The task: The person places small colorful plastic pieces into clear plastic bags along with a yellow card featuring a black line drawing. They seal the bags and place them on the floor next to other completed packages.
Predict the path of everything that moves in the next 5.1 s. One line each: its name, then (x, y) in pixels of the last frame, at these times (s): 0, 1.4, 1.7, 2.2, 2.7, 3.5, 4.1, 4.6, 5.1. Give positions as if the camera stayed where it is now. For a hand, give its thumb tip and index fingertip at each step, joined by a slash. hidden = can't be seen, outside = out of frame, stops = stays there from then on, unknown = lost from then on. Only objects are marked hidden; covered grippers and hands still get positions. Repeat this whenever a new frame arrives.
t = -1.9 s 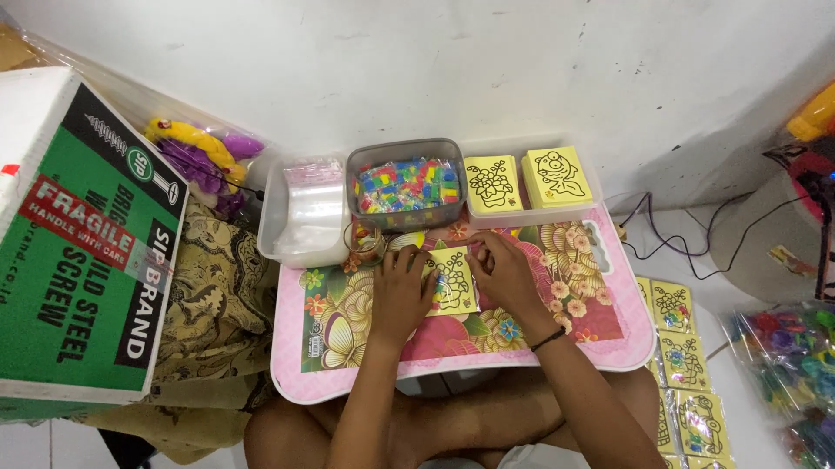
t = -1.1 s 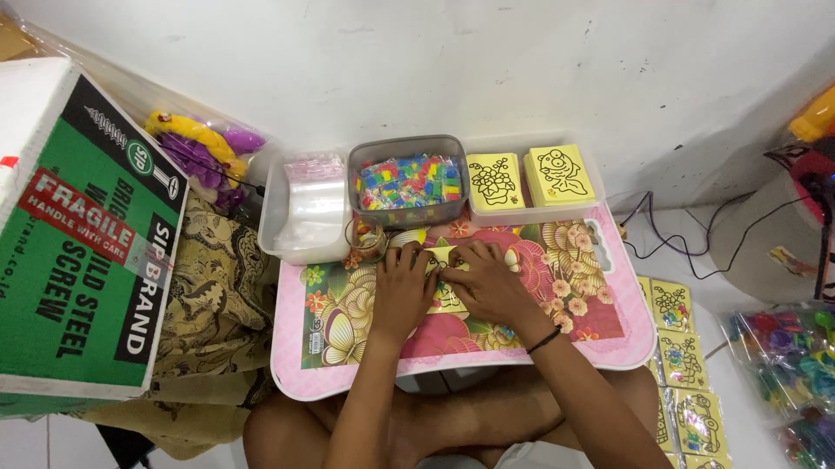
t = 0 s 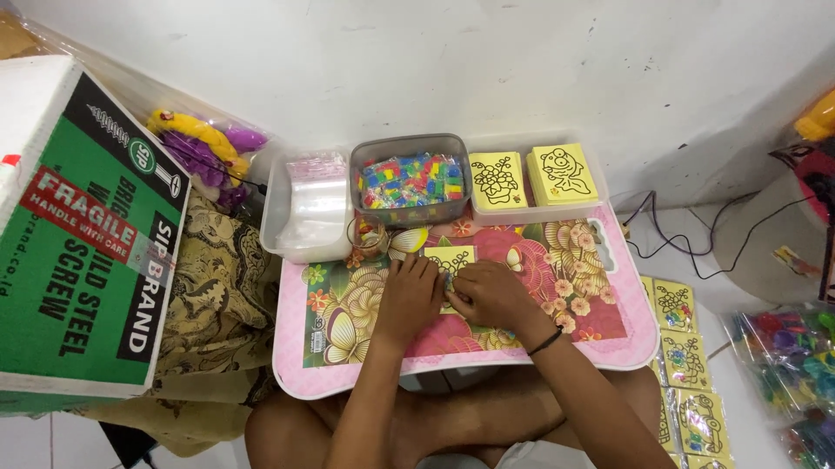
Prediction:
bagged yellow card with colorful pieces: (450, 278) (448, 278) (450, 279) (454, 270) (460, 272) (724, 312) (749, 380) (674, 389) (664, 397)
left hand: (447, 274)/(436, 282) (442, 273)/(425, 250) (445, 274)/(431, 252) (424, 264)/(414, 239) (428, 268)/(424, 244) (433, 281)/(427, 259) (406, 281)/(401, 272) (425, 274)/(423, 266) (429, 278)/(427, 269)
right hand: (451, 294)/(472, 298) (439, 293)/(449, 238) (467, 268)/(477, 212) (475, 253)/(492, 206) (482, 256)/(497, 212) (765, 307)/(770, 297) (775, 373)/(781, 367) (692, 389)/(694, 383) (654, 396)/(669, 385)

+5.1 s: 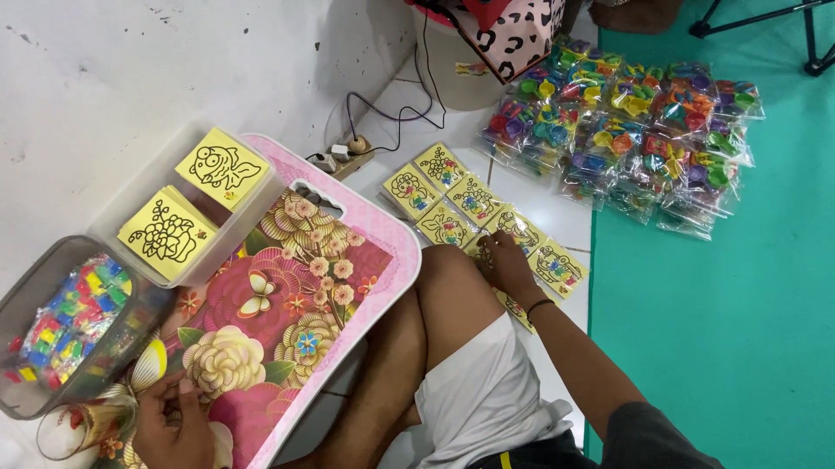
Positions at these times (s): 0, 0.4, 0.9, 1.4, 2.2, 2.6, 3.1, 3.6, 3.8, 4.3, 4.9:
right hand: (479, 262)/(482, 244) (478, 268)/(471, 253) (481, 269)/(470, 249) (483, 268)/(474, 253) (484, 269)/(471, 251) (482, 270)/(474, 258) (479, 270)/(472, 251) (486, 276)/(476, 263) (485, 274)/(478, 264) (482, 270)/(472, 258) (483, 268)/(475, 258)

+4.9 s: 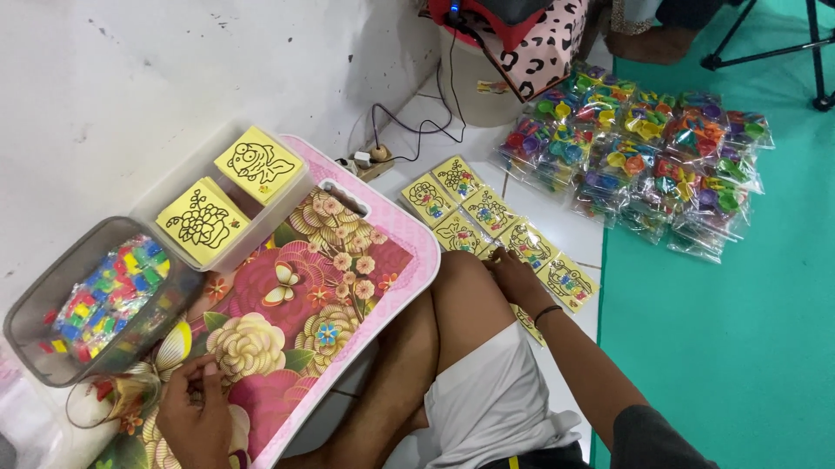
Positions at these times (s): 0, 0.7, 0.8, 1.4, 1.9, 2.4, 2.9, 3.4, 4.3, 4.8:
bagged yellow card with colorful pieces: (494, 258) (456, 313) (456, 313) hidden hidden hidden hidden hidden hidden hidden
clear plastic bag: hidden hidden hidden hidden hidden hidden (41, 402) (4, 432) (208, 331) (195, 356)
left hand: (212, 369)/(210, 362) (152, 419)/(156, 408) (144, 425)/(151, 412) (179, 414)/(175, 395) outside (82, 418)/(63, 422) (66, 441)/(77, 435) outside (193, 376)/(203, 364) (185, 418)/(170, 395)
right hand: (489, 275)/(481, 265) (231, 314)/(212, 303) (198, 348)/(182, 342) (195, 351)/(209, 335) (214, 331)/(225, 319) (206, 330)/(220, 319) (208, 329)/(223, 319) (200, 317)/(221, 315) (204, 313)/(196, 305) (221, 300)/(211, 298)

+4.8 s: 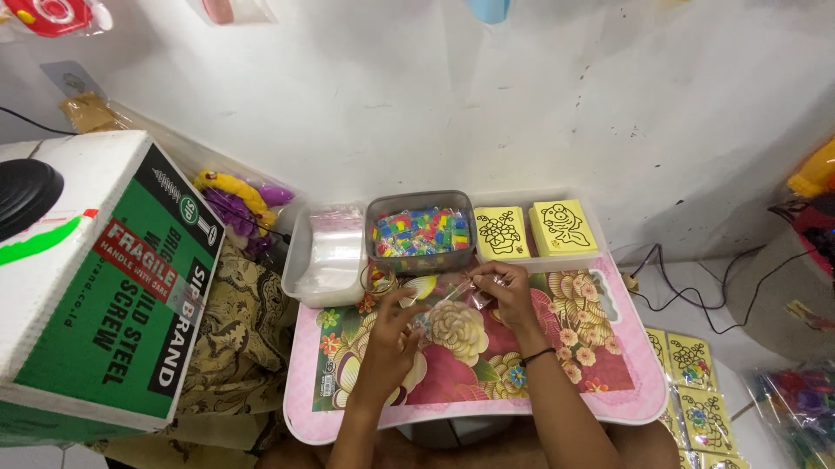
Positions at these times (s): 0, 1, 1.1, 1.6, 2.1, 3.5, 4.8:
clear plastic bag: (447, 301) (451, 295) (450, 294) (447, 292) (442, 293) (439, 287) (441, 284)
yellow card with grape drawing: (501, 232) (501, 232) (501, 232) (501, 232) (501, 232) (501, 232) (515, 216)
left hand: (427, 331)/(431, 310) (431, 297)/(433, 309) (432, 296)/(433, 316) (429, 294)/(428, 315) (431, 296)/(436, 311) (423, 293)/(432, 306) (420, 290)/(431, 297)
right hand: (478, 281)/(473, 275) (478, 273)/(476, 277) (481, 273)/(479, 276) (490, 264)/(483, 275) (482, 268)/(467, 280) (536, 231)/(539, 233) (531, 225)/(534, 228)

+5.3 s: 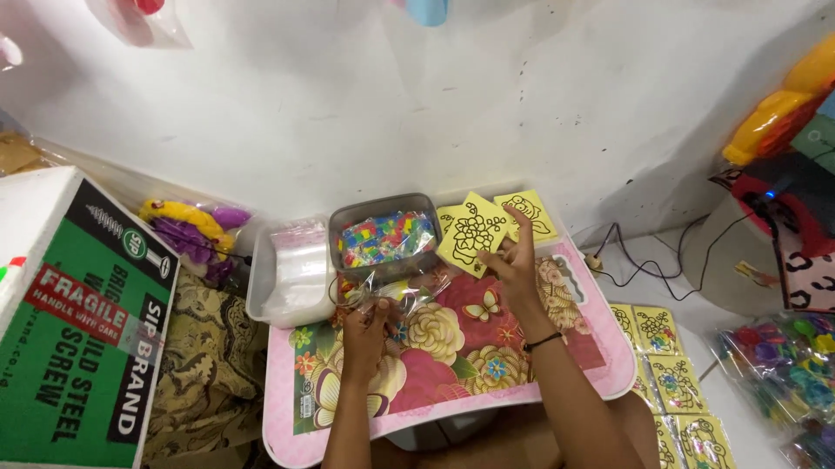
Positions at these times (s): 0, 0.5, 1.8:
clear plastic bag: (406, 292) (409, 297) (386, 296)
yellow card with grape drawing: (475, 234) (477, 236) (439, 269)
left hand: (383, 297)/(399, 306) (390, 301)/(401, 313) (400, 306)/(401, 321)
right hand: (480, 250)/(508, 206) (497, 240)/(517, 233) (464, 268)/(473, 260)

